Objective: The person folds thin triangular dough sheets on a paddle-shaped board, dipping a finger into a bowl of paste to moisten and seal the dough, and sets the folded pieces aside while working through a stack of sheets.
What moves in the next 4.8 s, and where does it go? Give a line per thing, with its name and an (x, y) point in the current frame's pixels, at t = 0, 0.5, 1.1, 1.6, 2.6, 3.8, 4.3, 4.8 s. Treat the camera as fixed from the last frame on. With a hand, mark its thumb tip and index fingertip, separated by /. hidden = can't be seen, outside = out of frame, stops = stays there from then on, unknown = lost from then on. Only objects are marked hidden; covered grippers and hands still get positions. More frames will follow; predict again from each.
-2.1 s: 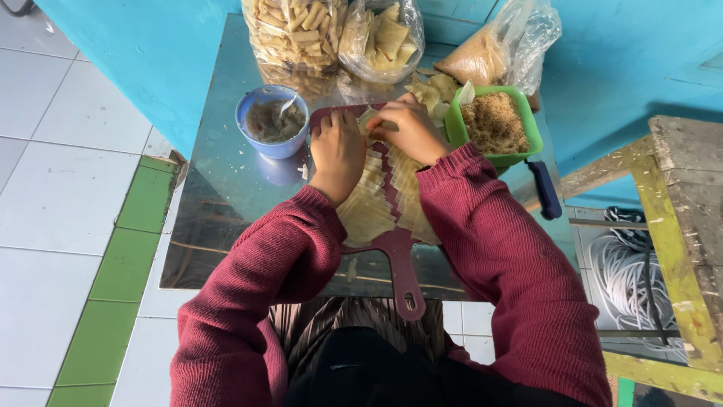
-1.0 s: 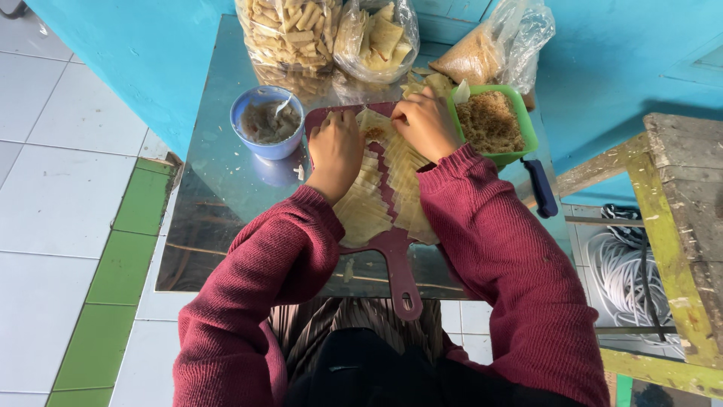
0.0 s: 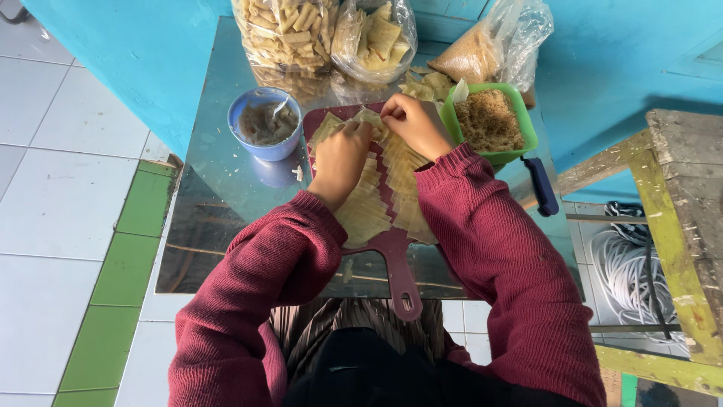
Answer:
left hand: (367, 134)/(363, 133) (366, 139)/(361, 129) (377, 139)/(369, 131) (367, 148)/(374, 136) (366, 124)/(364, 121) (359, 137)/(363, 127) (358, 129)/(362, 119) (357, 121)/(360, 114)
right hand: (383, 120)/(387, 117) (390, 116)/(386, 115) (394, 119)/(388, 115) (387, 130)/(379, 124) (378, 129)/(378, 123) (380, 126)/(379, 117) (380, 120)/(381, 115) (380, 118)/(373, 110)

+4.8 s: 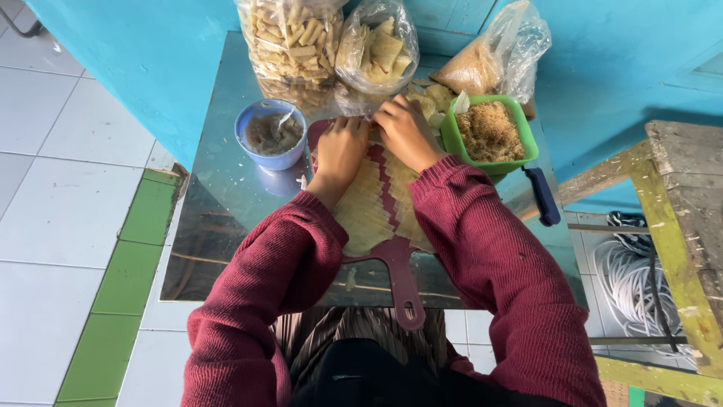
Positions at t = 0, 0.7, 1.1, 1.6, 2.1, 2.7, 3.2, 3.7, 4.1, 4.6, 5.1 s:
thin dough wrapper: (331, 135) (331, 135) (370, 130) (374, 133) (373, 133) (369, 134) (369, 131) (370, 132) (374, 134) (377, 134) (380, 135)
left hand: (360, 131)/(363, 125) (358, 150)/(362, 145) (362, 149)/(364, 143) (360, 148)/(369, 136) (345, 137)/(343, 127) (368, 145)/(348, 128) (356, 135)/(345, 128) (351, 136)/(342, 130) (350, 129)/(345, 124) (363, 124)/(356, 122) (372, 139)/(369, 133)
right hand: (382, 129)/(376, 121) (373, 110)/(377, 106) (467, 144)/(456, 137) (480, 140)/(483, 134) (487, 104)/(487, 111) (376, 137)/(371, 130) (381, 131)/(378, 128) (382, 129)/(380, 126) (491, 103)/(490, 116) (513, 116)/(503, 115) (400, 132)/(401, 132)

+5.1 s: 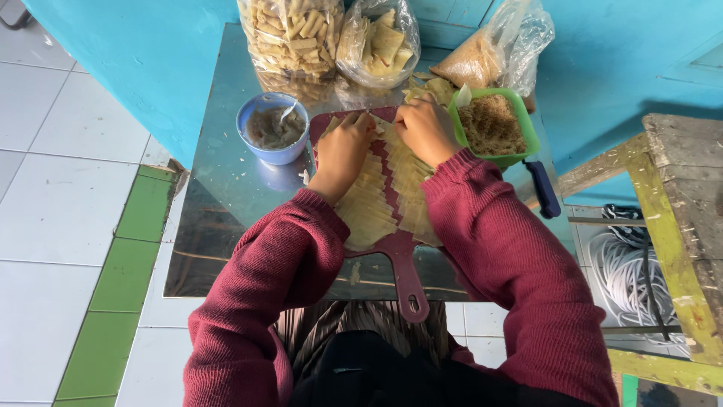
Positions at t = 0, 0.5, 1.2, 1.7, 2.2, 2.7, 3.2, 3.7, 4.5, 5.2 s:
thin dough wrapper: (380, 129) (379, 125) (374, 123) (373, 128) (372, 122) (371, 121) (371, 124) (370, 121) stops
left hand: (371, 133)/(369, 127) (372, 132)/(372, 127) (370, 128)/(364, 108) (369, 131)/(365, 120) (360, 135)/(364, 130) (362, 135)/(362, 129) (363, 120)/(357, 118) (364, 124)/(360, 119) (361, 127)/(361, 122) (358, 126)/(361, 120)
right hand: (399, 126)/(401, 125) (389, 127)/(398, 123) (384, 123)/(385, 117) (379, 125)/(379, 118) (386, 132)/(377, 131) (387, 131)/(379, 132) (377, 138)/(380, 126) (373, 124)/(374, 120) stops

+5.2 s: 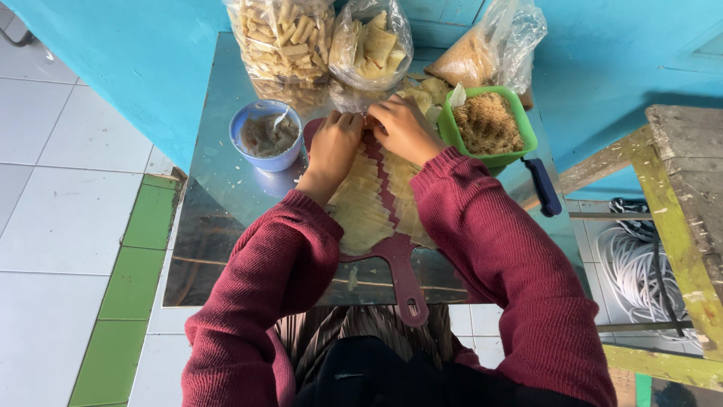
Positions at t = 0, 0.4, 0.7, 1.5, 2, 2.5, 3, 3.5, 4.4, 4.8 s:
thin dough wrapper: (365, 119) (365, 117) (362, 115) (391, 103) hidden hidden hidden hidden hidden hidden
bunch of small dough rolls: hidden hidden hidden (439, 185) (456, 192) (439, 183) (442, 187) (436, 185) (447, 185) (474, 151)
left hand: (356, 129)/(358, 123) (356, 125)/(361, 116) (350, 119)/(354, 98) (346, 131)/(350, 110) (433, 202)/(443, 160) (425, 191)/(431, 165) (422, 185)/(437, 169) (414, 179)/(419, 168) (412, 193)/(411, 178) (370, 123)/(367, 109)
right hand: (375, 128)/(374, 117) (376, 119)/(369, 110) (381, 122)/(368, 113) (398, 102)/(393, 88) (473, 194)/(469, 178) (431, 202)/(439, 159) (436, 197)/(445, 178) (437, 196)/(446, 181) (456, 193)/(460, 181) (468, 158)/(473, 144)

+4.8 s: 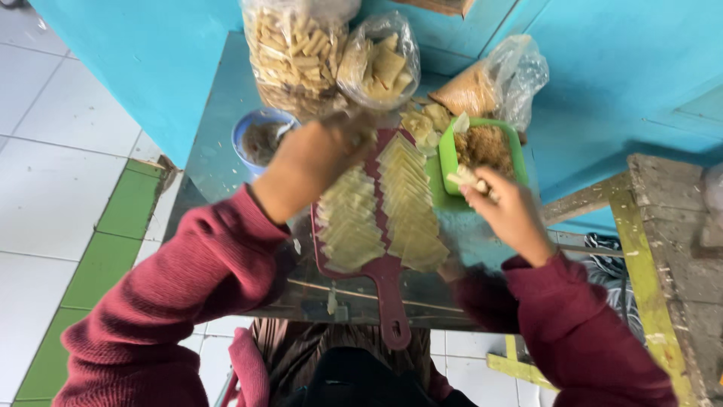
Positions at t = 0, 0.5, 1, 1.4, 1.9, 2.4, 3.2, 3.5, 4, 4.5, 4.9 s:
blue cup of paste: (260, 140) (260, 140) (260, 140) (260, 140) (277, 142) (301, 152) (307, 153) (284, 150) (275, 148) stops
small white plastic spoon: (284, 130) (284, 130) (284, 130) (284, 130) (291, 127) (313, 137) (313, 173) (328, 168) (356, 229) (361, 234) (367, 232)
bunch of small dough rolls: (468, 180) (394, 88) outside hidden hidden hidden hidden hidden hidden hidden hidden

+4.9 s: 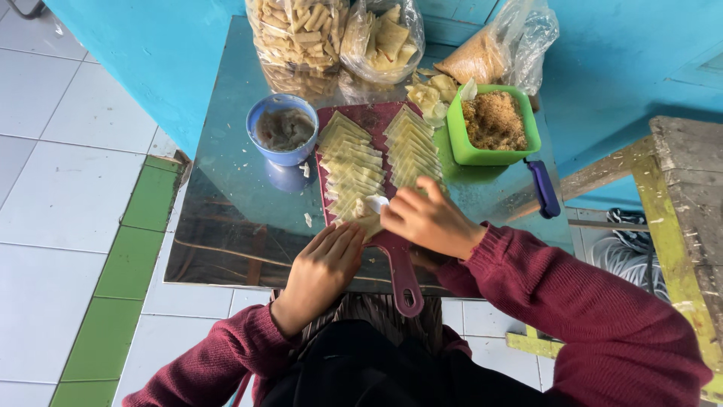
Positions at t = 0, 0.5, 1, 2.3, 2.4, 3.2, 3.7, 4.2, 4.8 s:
small white plastic spoon: (377, 205) (380, 198) (386, 192) (362, 195) (362, 191) (379, 177) (362, 185) (360, 179) (366, 171)
right hand: (394, 216)/(390, 215) (389, 200)/(385, 193) (394, 195)/(397, 185) (379, 202)/(383, 200) (380, 198)/(383, 196) (391, 177)/(396, 176) (380, 188)/(381, 186) (376, 176)/(382, 176) (383, 171)/(387, 171)

